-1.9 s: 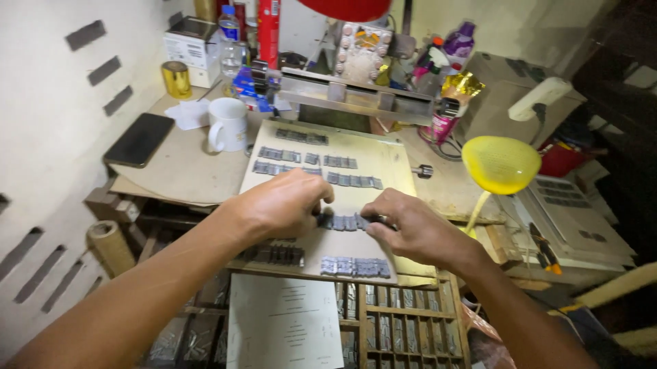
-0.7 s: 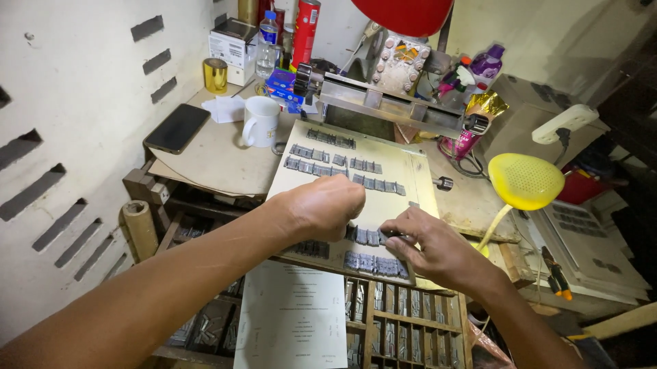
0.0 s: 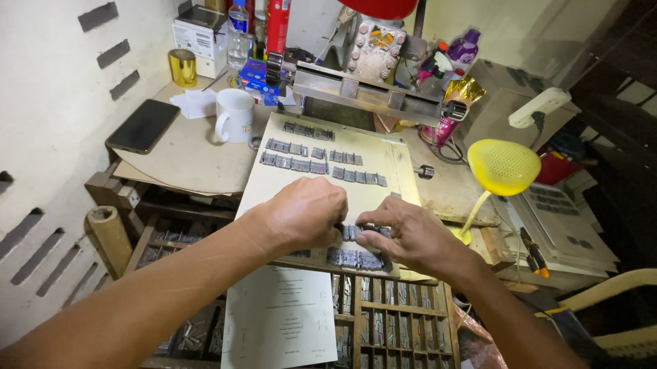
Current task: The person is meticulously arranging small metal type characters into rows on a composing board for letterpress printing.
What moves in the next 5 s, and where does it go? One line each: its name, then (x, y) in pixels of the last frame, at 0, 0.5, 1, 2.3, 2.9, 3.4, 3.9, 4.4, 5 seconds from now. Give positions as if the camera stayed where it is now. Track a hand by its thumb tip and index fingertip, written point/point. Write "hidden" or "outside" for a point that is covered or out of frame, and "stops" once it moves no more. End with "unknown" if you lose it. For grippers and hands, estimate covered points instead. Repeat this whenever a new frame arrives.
left hand: (336, 239)/(334, 225) (339, 239)/(334, 228) (331, 233)/(335, 227) (340, 266)/(345, 257) (341, 265)/(343, 259) (344, 264)/(346, 259) (360, 261)/(351, 261) (265, 191)/(296, 172) (246, 166)/(261, 143)
right hand: (365, 235)/(356, 216) (358, 237)/(352, 217) (386, 226)/(363, 201) (385, 273)/(374, 247) (386, 270)/(373, 241) (381, 270)/(372, 243) (379, 267)/(370, 244) (382, 203)/(374, 189) (325, 174)/(310, 154)

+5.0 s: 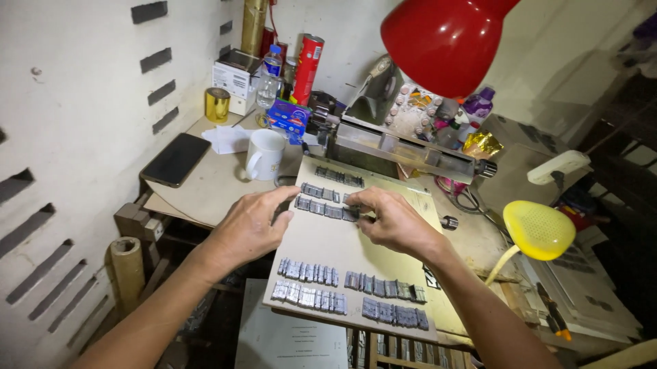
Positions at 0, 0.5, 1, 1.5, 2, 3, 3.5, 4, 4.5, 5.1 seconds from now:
long row of metal type: (325, 210) (325, 210) (319, 216) (318, 246) (318, 252) (331, 254) stops
left hand: (286, 214)/(301, 192) (288, 215)/(299, 192) (285, 218)/(295, 199) (263, 244)/(292, 231) (264, 253)/(292, 237) (336, 286)/(335, 290) (329, 294)/(332, 307) (336, 302)/(342, 295) (137, 334)/(135, 304) (134, 344)/(127, 319)
right hand: (362, 225)/(346, 204) (362, 224)/(346, 212) (353, 228)/(341, 223) (356, 258)/(342, 251) (357, 267)/(344, 259) (396, 261)/(381, 233) (437, 285)/(421, 256) (447, 297)/(438, 268) outside outside

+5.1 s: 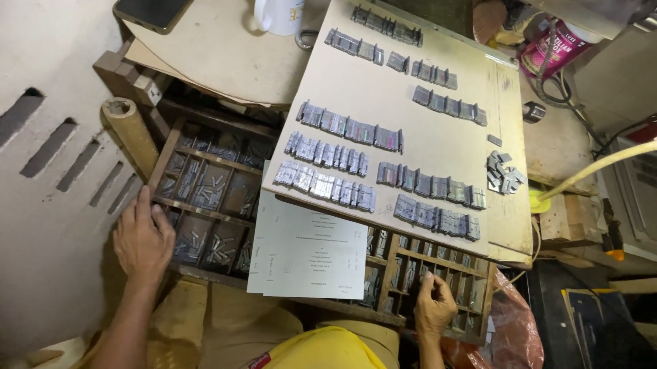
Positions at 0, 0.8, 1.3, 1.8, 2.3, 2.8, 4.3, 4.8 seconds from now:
left hand: (156, 212)/(146, 188) (146, 213)/(146, 191) (161, 213)/(147, 190) (134, 182)/(139, 163) (319, 76)/(345, 56) (244, 122)/(283, 116) (240, 128)/(286, 128) (232, 121)/(291, 120)

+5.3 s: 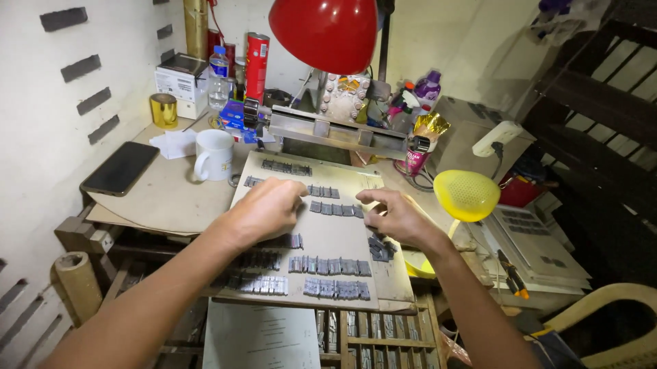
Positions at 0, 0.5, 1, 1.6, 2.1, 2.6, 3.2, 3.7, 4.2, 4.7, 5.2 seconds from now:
long row of metal type: (279, 241) (279, 241) (279, 241) (279, 241) (279, 241) (279, 241) (279, 241) (279, 241) (256, 240) (244, 242) (262, 246)
short row of grey metal type: (337, 209) (335, 210) (333, 229) (341, 238) (342, 244) (342, 247) (341, 247) hidden hidden hidden (340, 247)
left hand: (291, 208)/(302, 210) (306, 211)/(307, 207) (299, 235)/(302, 228) (309, 246)/(298, 249) (307, 245)/(305, 242) (304, 247)/(308, 241) (304, 240)/(307, 236) (210, 219)/(227, 223) (187, 243)/(215, 242) (184, 252)/(223, 236) (185, 251)/(225, 227)
right hand: (366, 221)/(354, 198) (356, 218)/(345, 202) (355, 231)/(343, 217) (366, 236)/(348, 227) (368, 247)/(350, 234) (368, 252)/(350, 233) (366, 250)/(350, 230) (301, 247)/(285, 227) (296, 247)/(280, 233) (291, 251)/(282, 239) (334, 229)/(323, 215)

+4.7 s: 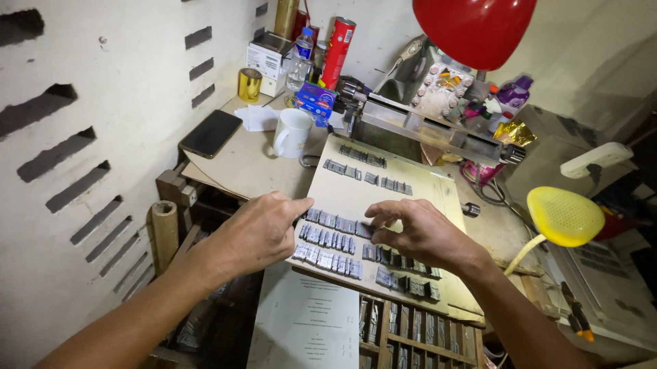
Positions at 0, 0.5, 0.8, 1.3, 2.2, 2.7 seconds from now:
long row of metal type: (339, 223) (382, 232) stops
short row of grey metal type: hidden (409, 245) (409, 245) (409, 245) (413, 247) (426, 247)
left hand: (278, 221)/(309, 213) (277, 221)/(311, 205) (352, 221)/(372, 219) (387, 230)/(383, 236) (385, 236)/(386, 242) (349, 204)/(366, 170)
right hand: (373, 240)/(364, 226) (422, 227)/(409, 211) (458, 264)/(445, 232) (454, 261)/(443, 228) (449, 259)/(432, 233) (525, 327)/(521, 327)

